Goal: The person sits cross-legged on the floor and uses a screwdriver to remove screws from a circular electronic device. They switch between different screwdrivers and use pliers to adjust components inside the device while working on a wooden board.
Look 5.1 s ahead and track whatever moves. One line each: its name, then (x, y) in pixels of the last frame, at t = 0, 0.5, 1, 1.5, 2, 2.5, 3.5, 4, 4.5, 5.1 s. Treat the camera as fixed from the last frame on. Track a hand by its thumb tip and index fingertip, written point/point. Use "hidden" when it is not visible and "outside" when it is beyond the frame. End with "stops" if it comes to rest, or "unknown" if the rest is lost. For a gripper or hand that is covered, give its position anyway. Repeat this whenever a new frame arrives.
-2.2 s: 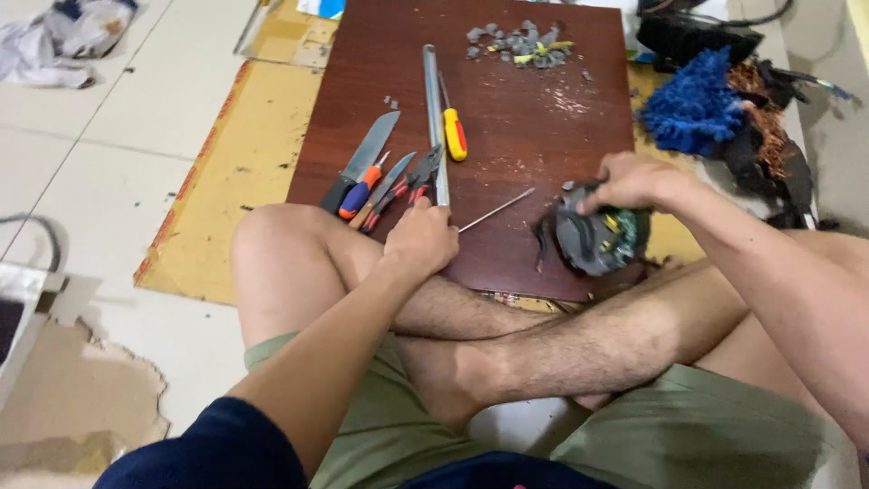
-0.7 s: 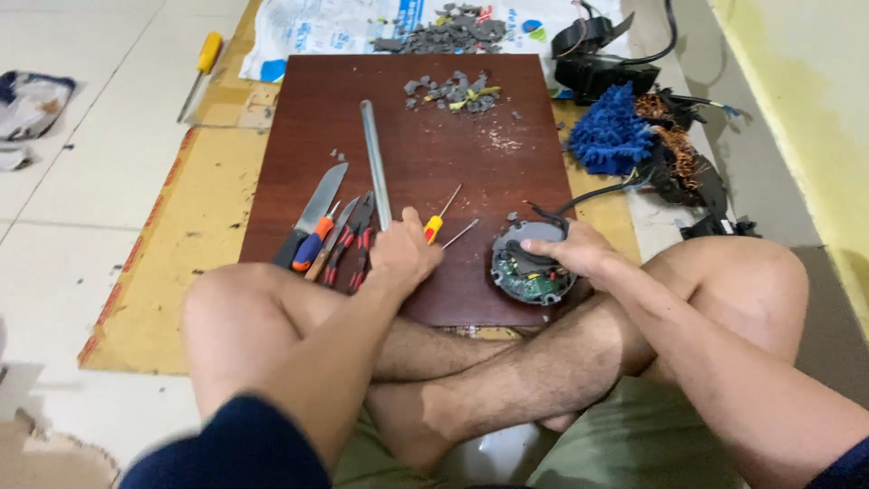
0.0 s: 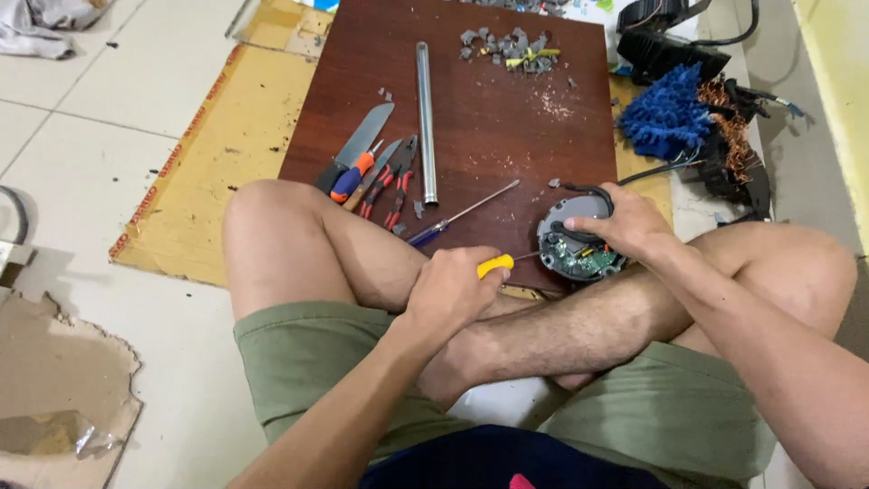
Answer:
yellow and red screwdriver: (501, 262) (504, 260) (520, 260) (525, 265) (515, 277) (522, 274) (513, 272) (509, 274) (509, 264) (514, 263)
left hand: (501, 273)/(503, 256) (503, 273)/(503, 255) (522, 263)/(509, 278) (508, 280)/(504, 282) (513, 290)/(498, 265) (525, 300)/(499, 272) (504, 292)/(485, 260) (503, 298)/(481, 266) (503, 279)/(478, 257) (509, 272)/(489, 254)

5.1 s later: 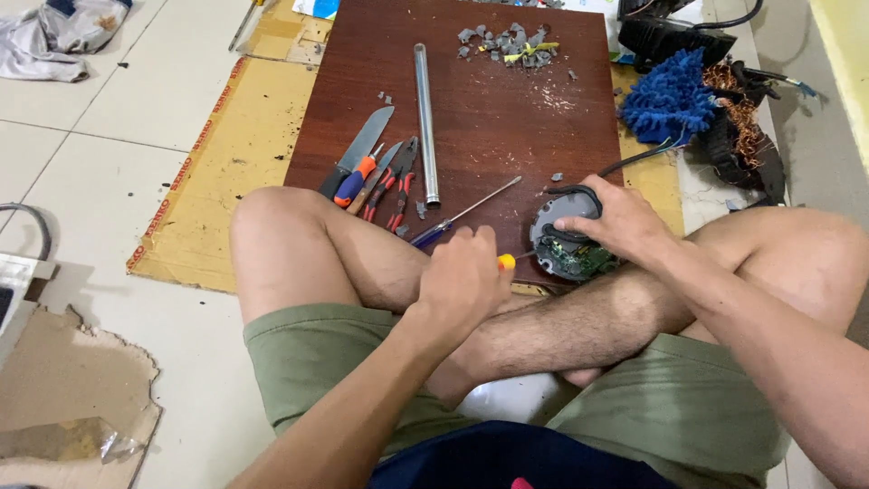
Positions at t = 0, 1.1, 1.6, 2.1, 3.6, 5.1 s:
left hand: (504, 271)/(483, 253) (520, 268)/(482, 248) (515, 253)/(478, 242) (511, 250)/(475, 238) (482, 243)/(457, 251) (486, 269)/(472, 259)

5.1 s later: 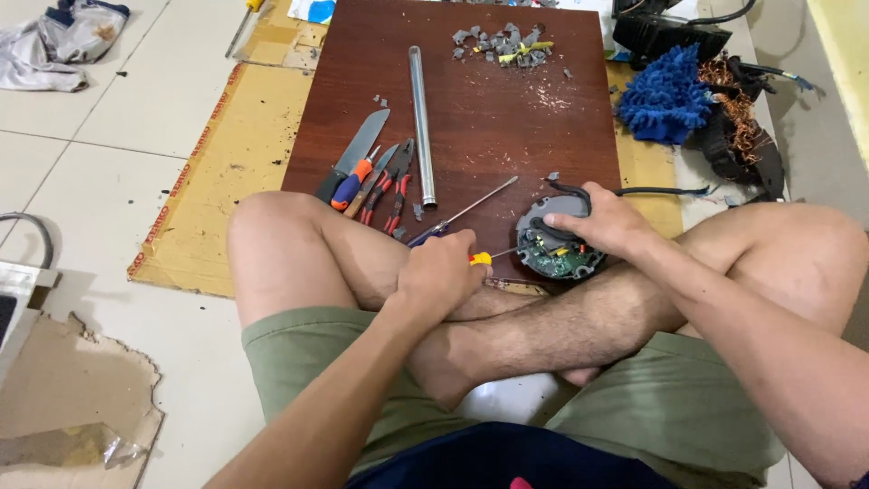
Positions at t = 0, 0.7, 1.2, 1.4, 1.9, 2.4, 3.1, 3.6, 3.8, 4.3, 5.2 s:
round black and grey device with circuit board and cable: (559, 238) (576, 205) (524, 201) (532, 200) (580, 179) (583, 196) (583, 196) (583, 196) (583, 196) (587, 197) (551, 223)
yellow and red screwdriver: (482, 258) (471, 216) (493, 223) (504, 226) (504, 226) (504, 226) (504, 226) (504, 226) (504, 226) (508, 227) (469, 207)
left hand: (482, 269)/(468, 259) (470, 231)/(462, 223) (476, 221)/(501, 221) (477, 219)/(505, 223) (434, 208)/(490, 232) (439, 214)/(496, 238) (441, 206)/(460, 230) (473, 229)/(482, 231) (459, 222)/(467, 231) (512, 252)/(500, 223) (465, 233)/(467, 208)
right hand: (545, 223)/(574, 207) (569, 178)/(598, 190) (521, 217)/(551, 173) (529, 206)/(563, 167) (611, 153)/(616, 174) (492, 263)/(490, 247) (550, 222)/(554, 224) (725, 161)/(728, 155) (763, 144)/(776, 170) (584, 195)/(629, 177) (534, 209)/(573, 161)

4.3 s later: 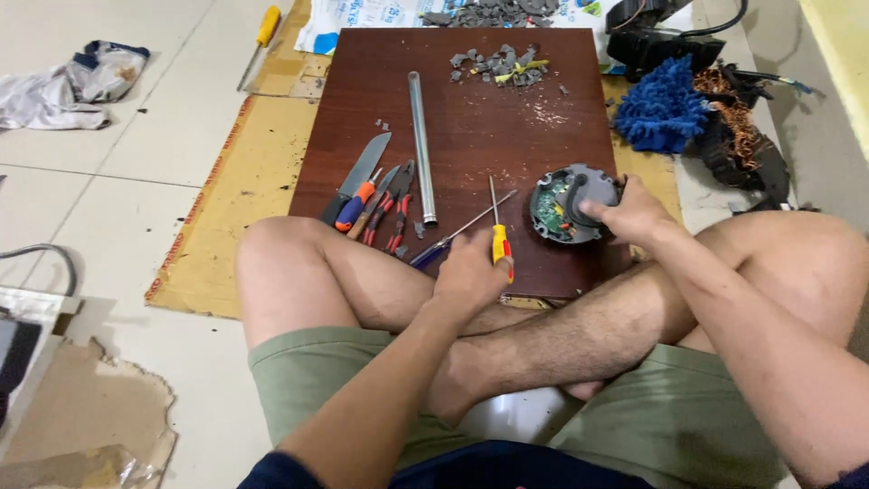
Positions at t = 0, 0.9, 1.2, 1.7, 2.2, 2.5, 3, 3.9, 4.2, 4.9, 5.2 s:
round black and grey device with circuit board and cable: (574, 205) (534, 233) (541, 227) (545, 216) (547, 228) (553, 232) (548, 243) (547, 229) (551, 232) (558, 227) (548, 230)
yellow and red screwdriver: (500, 238) (461, 219) (427, 196) (444, 213) stops
long blue-handled screwdriver: (459, 232) (459, 232) (459, 232) (459, 232) (446, 225) (455, 231) (437, 243) (484, 290) (500, 288) (513, 271) (478, 269)
left hand: (508, 262)/(495, 233) (461, 245)/(462, 220) (422, 229)/(421, 202) (422, 234)/(422, 221) (437, 249)/(440, 239) (448, 260)/(435, 243) (460, 253)/(457, 248) (515, 306)/(529, 293) (531, 323)/(533, 307) (542, 277)/(550, 267) (515, 282)/(515, 264)
right hand: (577, 202)/(621, 183) (526, 218)/(563, 170) (552, 207)/(567, 185) (551, 209)/(587, 191) (554, 212)/(588, 178) (557, 215)/(600, 197) (553, 230)/(575, 214) (563, 212)/(576, 188) (581, 212)/(589, 194) (577, 209)/(601, 193) (563, 212)/(579, 191)

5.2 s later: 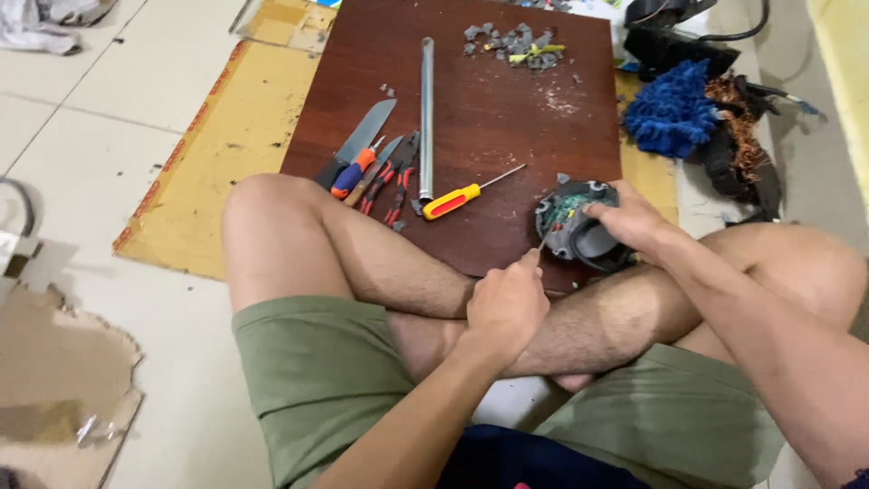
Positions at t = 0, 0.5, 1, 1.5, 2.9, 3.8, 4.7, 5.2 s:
round black and grey device with circuit board and cable: (580, 224) (585, 222) (593, 219) (596, 217) (582, 222) (584, 225) (596, 218) (589, 217)
long blue-handled screwdriver: (536, 254) (532, 270) (546, 269) (534, 259) (517, 259) (526, 271) (542, 263) (528, 251)
left hand: (534, 274)/(533, 256) (516, 298)/(521, 301) (542, 287)/(548, 275) (525, 256)/(526, 251) (505, 277)/(515, 275) (512, 280)/(516, 281) (532, 275)/(542, 276) (515, 258)/(517, 269)
right hand: (581, 209)/(598, 190) (583, 208)/(598, 188) (592, 206)/(615, 191) (601, 202)/(622, 190) (582, 208)/(594, 178) (583, 213)/(594, 182) (606, 201)/(614, 175) (593, 202)/(605, 179)

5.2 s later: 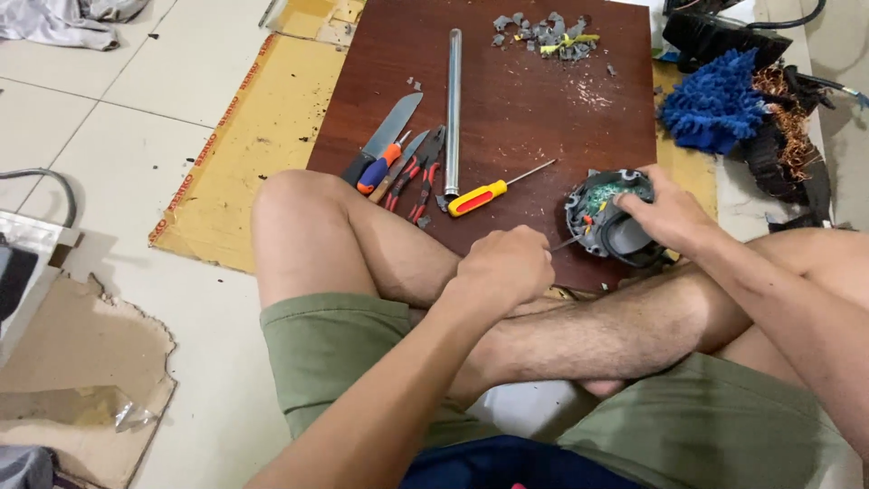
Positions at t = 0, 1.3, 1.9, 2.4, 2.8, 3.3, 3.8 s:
round black and grey device with circuit board and cable: (612, 216) (631, 225) (601, 235) (607, 231) (590, 231) (589, 231) (596, 226)
long blue-handled screwdriver: (550, 251) (594, 256) (529, 256) (561, 255) (501, 264) (520, 256) (560, 253)
left hand: (536, 259)/(538, 269) (611, 300)/(590, 272) (508, 264)/(519, 277) (559, 282)/(548, 272) (493, 277)/(500, 265) (498, 266)/(520, 265) (574, 304)/(552, 263)
right hand: (617, 201)/(630, 177) (625, 204)/(666, 197) (577, 219)/(605, 205) (586, 205)/(624, 203) (573, 215)/(598, 197) (568, 216)/(589, 197) (580, 205)/(614, 199)

